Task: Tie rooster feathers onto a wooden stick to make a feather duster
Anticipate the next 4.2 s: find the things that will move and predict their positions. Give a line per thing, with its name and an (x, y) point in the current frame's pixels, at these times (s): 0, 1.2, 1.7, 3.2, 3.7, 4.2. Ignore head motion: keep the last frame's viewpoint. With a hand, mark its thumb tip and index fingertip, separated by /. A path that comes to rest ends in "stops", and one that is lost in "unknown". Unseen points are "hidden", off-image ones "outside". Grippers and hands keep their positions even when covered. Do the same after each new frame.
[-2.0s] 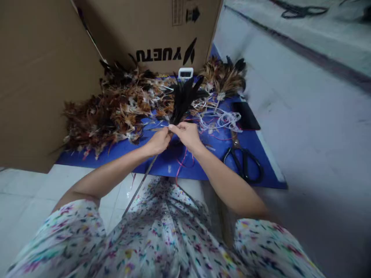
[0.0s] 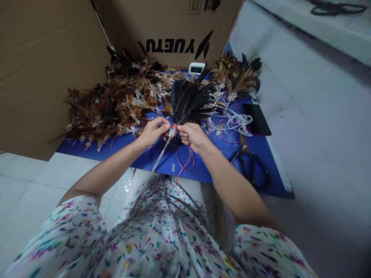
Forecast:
red string: (185, 158) (184, 157) (187, 156) (184, 138) (163, 144) (162, 144)
left hand: (173, 126)/(169, 128) (180, 127)/(176, 129) (179, 128)/(176, 130) (175, 135)/(176, 136) (180, 135)/(176, 135) (178, 134)/(174, 135)
right hand: (176, 128)/(184, 131) (177, 130)/(181, 136) (177, 135)/(180, 139) (176, 136)/(176, 138) (180, 134)/(178, 128) (181, 132)/(179, 135)

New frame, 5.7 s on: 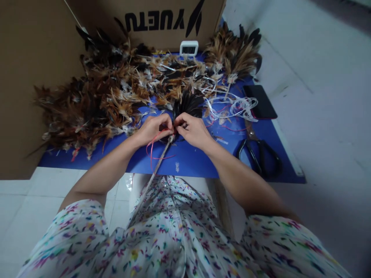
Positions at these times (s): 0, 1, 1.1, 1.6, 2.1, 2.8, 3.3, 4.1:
black feather bunch on a wooden stick: (178, 116) (186, 112) (186, 112) (184, 111) (183, 112) (178, 121) (177, 121) (175, 121)
red string: (155, 143) (160, 154) (160, 154) (158, 154) (160, 149) (159, 153) (151, 141) (149, 140)
left hand: (174, 133)/(169, 130) (174, 137)/(172, 138) (174, 137)/(173, 138) (173, 138)/(172, 138) (169, 132)/(173, 130) (167, 132)/(167, 133) (169, 131)/(166, 132) (174, 134)/(169, 132)
right hand: (179, 128)/(175, 126) (178, 128)/(172, 129) (179, 127)/(172, 129) (178, 127)/(174, 129) (179, 130)/(175, 130) (180, 133)/(178, 133) (181, 134)/(178, 135) (177, 137)/(175, 138)

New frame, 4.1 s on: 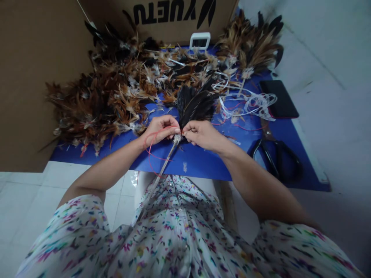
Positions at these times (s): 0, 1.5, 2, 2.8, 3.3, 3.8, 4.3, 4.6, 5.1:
red string: (157, 138) (181, 146) (183, 148) (203, 157) (203, 158) (187, 156) (188, 159) (188, 158) (190, 155)
right hand: (185, 136)/(183, 136) (183, 134)/(184, 136) (182, 134)/(182, 135) (184, 134)/(181, 132) (184, 134)/(182, 134) (183, 137)/(179, 138) (179, 137)/(176, 140) (180, 136)/(177, 137) (183, 132)/(179, 133)

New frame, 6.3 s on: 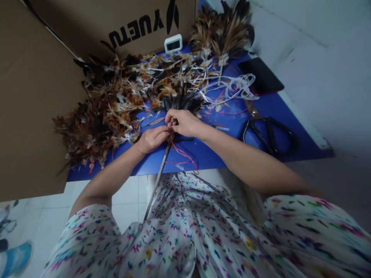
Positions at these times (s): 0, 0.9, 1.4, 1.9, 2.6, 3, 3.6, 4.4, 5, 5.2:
black feather bunch on a wooden stick: (176, 112) (179, 111) (179, 110) (176, 115) (172, 123) (170, 125) (171, 125) (173, 121) (163, 124) (161, 122)
red string: (181, 152) (180, 154) (179, 154) (179, 154) (178, 153) (178, 152) (178, 153) (179, 151) (166, 153) (166, 150)
left hand: (169, 136)/(170, 135) (167, 137)/(169, 136) (168, 136)/(168, 134) (168, 136)/(169, 134) (168, 137)/(169, 137) (168, 136)/(168, 135) (168, 135)/(170, 136) (162, 129)/(166, 125) (162, 137)/(161, 126) (158, 135)/(156, 122)
right hand: (174, 128)/(166, 125) (174, 127)/(166, 121) (175, 128)/(167, 121) (174, 128)/(168, 121) (175, 126)/(170, 122) (173, 130)/(168, 124) (173, 127)/(169, 123) (174, 124)/(178, 117) (170, 125)/(172, 117) (209, 120)/(210, 115)

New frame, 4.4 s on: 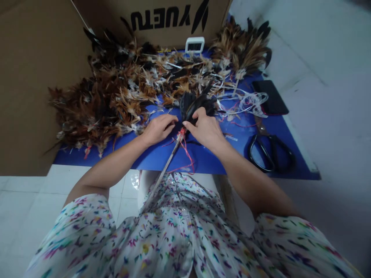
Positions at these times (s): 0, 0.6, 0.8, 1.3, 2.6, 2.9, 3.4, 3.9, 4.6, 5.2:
black feather bunch on a wooden stick: (186, 120) (178, 121) (178, 118) (168, 102) (172, 100) (175, 103) (175, 103) (178, 105) (181, 108) (182, 110)
large black-handled scissors: (266, 144) (266, 144) (266, 144) (263, 141) (268, 163) (228, 142) (221, 142) (217, 141) (212, 141) (209, 142)
red string: (186, 151) (177, 150) (177, 148) (171, 136) (172, 132) (170, 133) (169, 133) (171, 134) (172, 137) (170, 140)
left hand: (173, 125)/(178, 123) (178, 134)/(174, 123) (175, 130)/(171, 118) (168, 110)/(160, 110) (165, 113)/(163, 109) (165, 114)/(165, 110) (166, 114)/(166, 110) (167, 116)/(167, 112) (170, 118)/(170, 113) (170, 123)/(171, 115)
right hand: (186, 123)/(192, 117) (185, 123)/(189, 115) (226, 126)/(228, 122) (264, 153)/(276, 145) (256, 178)/(264, 148) (220, 155)/(228, 134) (220, 150)/(225, 135) (217, 148)/(219, 134) (215, 146)/(215, 133) (205, 147)/(210, 134)

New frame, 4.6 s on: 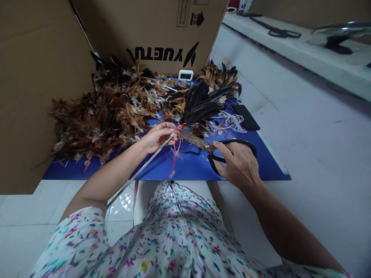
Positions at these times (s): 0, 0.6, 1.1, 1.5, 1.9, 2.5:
large black-handled scissors: (213, 150) (210, 151) (208, 152) (208, 152) (208, 153) (236, 153)
red string: (177, 148) (175, 150) (173, 152) (174, 154) (171, 162) (173, 179)
right hand: (214, 155)/(214, 144) (206, 156)/(208, 145) (203, 156)/(208, 146) (202, 157)/(208, 147) (202, 158)/(207, 149) (228, 159)/(234, 147)

